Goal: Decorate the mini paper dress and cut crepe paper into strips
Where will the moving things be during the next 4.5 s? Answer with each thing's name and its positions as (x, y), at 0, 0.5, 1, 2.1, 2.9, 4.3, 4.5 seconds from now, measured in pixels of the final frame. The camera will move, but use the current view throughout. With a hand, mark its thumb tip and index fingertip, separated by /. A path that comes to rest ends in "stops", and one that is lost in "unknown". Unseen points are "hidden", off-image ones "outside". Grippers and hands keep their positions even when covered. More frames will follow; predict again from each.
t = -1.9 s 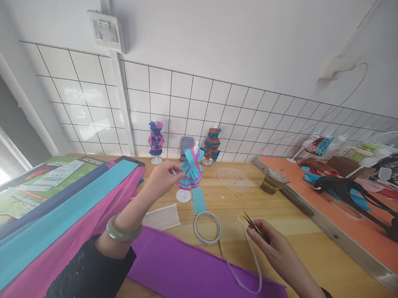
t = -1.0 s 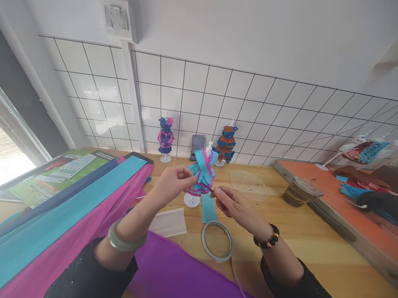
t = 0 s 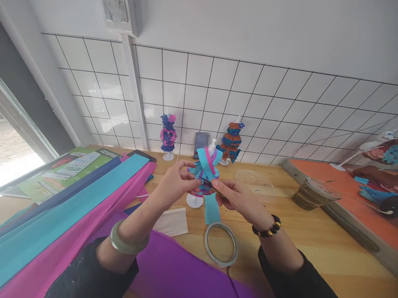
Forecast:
black and yellow thread snips: (212, 186) (213, 185) hidden hidden hidden (232, 216) (269, 223)
left hand: (205, 181)/(197, 167) (206, 182)/(198, 167) (206, 183)/(199, 167) (203, 184)/(197, 160) (200, 188)/(192, 155) (171, 174)/(167, 184) (170, 180)/(163, 191)
right hand: (213, 179)/(220, 201) (213, 179)/(224, 200) (212, 181)/(219, 197) (211, 182)/(222, 199) (210, 183)/(220, 200) (234, 211)/(245, 226) (264, 220)/(276, 235)

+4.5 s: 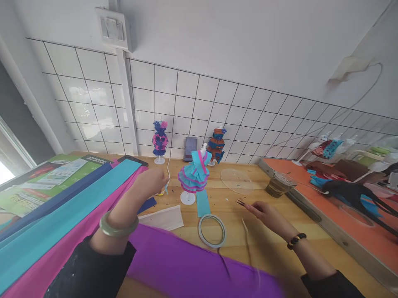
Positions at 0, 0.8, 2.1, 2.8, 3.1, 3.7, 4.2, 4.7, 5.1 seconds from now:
black and yellow thread snips: (248, 207) (274, 234) stops
tiny blue paper scrap: hidden (247, 263) (245, 275) (238, 270) (240, 254) hidden hidden hidden hidden
left hand: (167, 179)/(161, 189) (235, 256)/(240, 265) (244, 273)/(238, 267) (231, 259)/(236, 265) (225, 238)/(226, 249) (193, 172)/(193, 162) stops
right hand: (245, 206)/(254, 217) (248, 267)/(242, 252) (244, 270)/(244, 252) (244, 265)/(240, 261) (244, 249)/(241, 246) (241, 210)/(233, 211) (227, 199)/(225, 199) (227, 197)/(226, 201) (228, 199)/(228, 203)

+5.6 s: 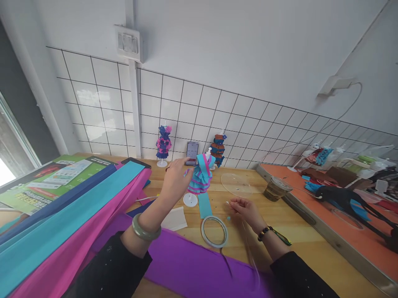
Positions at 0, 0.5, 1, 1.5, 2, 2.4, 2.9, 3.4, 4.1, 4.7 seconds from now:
left hand: (191, 169)/(192, 159) (196, 172)/(200, 165) (199, 175)/(202, 170) (199, 174)/(201, 167) (199, 175)/(203, 168) (199, 175)/(201, 170) (200, 176)/(203, 169) (200, 176)/(203, 170) (199, 176)/(200, 170) (197, 174)/(200, 171)
right hand: (230, 203)/(231, 203) (220, 183)/(217, 177) (208, 172)/(202, 172) (207, 172)/(202, 172) (206, 173)/(203, 172) (206, 173)/(203, 171) (207, 174)/(204, 170) (207, 174)/(203, 172) (208, 174)/(206, 171) (207, 175)/(207, 172)

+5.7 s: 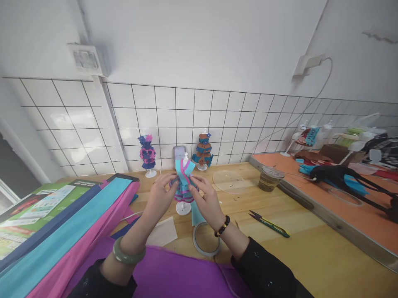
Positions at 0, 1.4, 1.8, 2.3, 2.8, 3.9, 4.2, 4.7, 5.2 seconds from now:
turquoise and pink paper dress on mini mannequin: (184, 182) (188, 183) (187, 183) (188, 181) (187, 181) (172, 172) stops
left hand: (177, 182)/(181, 179) (184, 185)/(187, 179) (187, 184)/(187, 178) (187, 180)/(186, 174) (188, 180)/(187, 174) (173, 172)/(170, 166) (172, 172)/(168, 166) (173, 176)/(165, 163) (163, 174)/(153, 167)
right hand: (191, 186)/(187, 176) (195, 185)/(193, 181) (195, 184)/(191, 179) (195, 183)/(193, 176) (199, 180)/(200, 162) (199, 181)/(197, 168) (197, 184)/(196, 170) (198, 185)/(196, 171) (195, 188)/(191, 175)

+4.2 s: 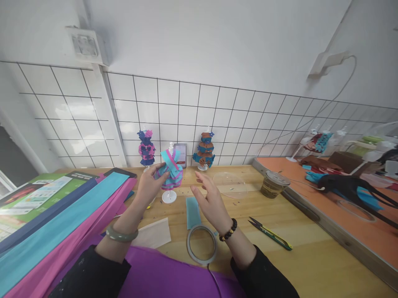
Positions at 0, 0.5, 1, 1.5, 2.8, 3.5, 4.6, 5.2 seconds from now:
left hand: (169, 172)/(166, 164) (170, 176)/(163, 161) (160, 174)/(150, 165) (165, 178)/(155, 167) (163, 185)/(158, 208) (164, 238)/(163, 246) (175, 251)/(181, 250) (194, 257)/(191, 262)
right hand: (195, 187)/(194, 172) (196, 188)/(195, 172) (192, 191)/(190, 176) (189, 193)/(185, 180) (203, 189)/(205, 206) outside (239, 259)/(238, 267) (251, 289)/outside

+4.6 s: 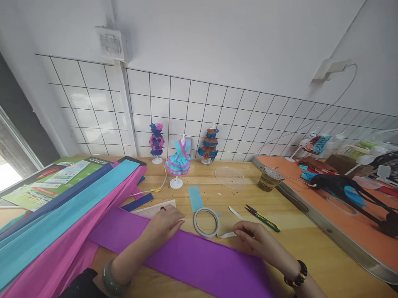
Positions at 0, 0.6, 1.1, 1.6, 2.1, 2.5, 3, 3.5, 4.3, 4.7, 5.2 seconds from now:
roll of white double-sided tape: (206, 222) (205, 218) (200, 211) (197, 210) (195, 206) (196, 207) (196, 208) (191, 203) (179, 193) (184, 194) (193, 200)
light blue crepe paper rectangle: (196, 199) (196, 199) (196, 199) (196, 199) (196, 199) (196, 199) (196, 199) (196, 199) (191, 197) (203, 194) (224, 195)
left hand: (183, 221)/(187, 222) (197, 228)/(195, 232) (200, 228)/(195, 229) (200, 225)/(196, 227) (200, 222)/(196, 223) (200, 222)/(199, 223) (200, 222)/(197, 227) (196, 216)/(195, 219) (185, 206)/(185, 208) (188, 207)/(189, 207) (189, 210)/(193, 211)
right hand: (235, 230)/(233, 236) (243, 248)/(238, 258) (228, 247)/(222, 243) (221, 247)/(212, 237) (213, 242)/(208, 225) (208, 244)/(206, 222) (204, 241)/(202, 220) (194, 250)/(198, 218) (198, 202)/(197, 190) (205, 198)/(204, 186) (227, 197)/(226, 199)

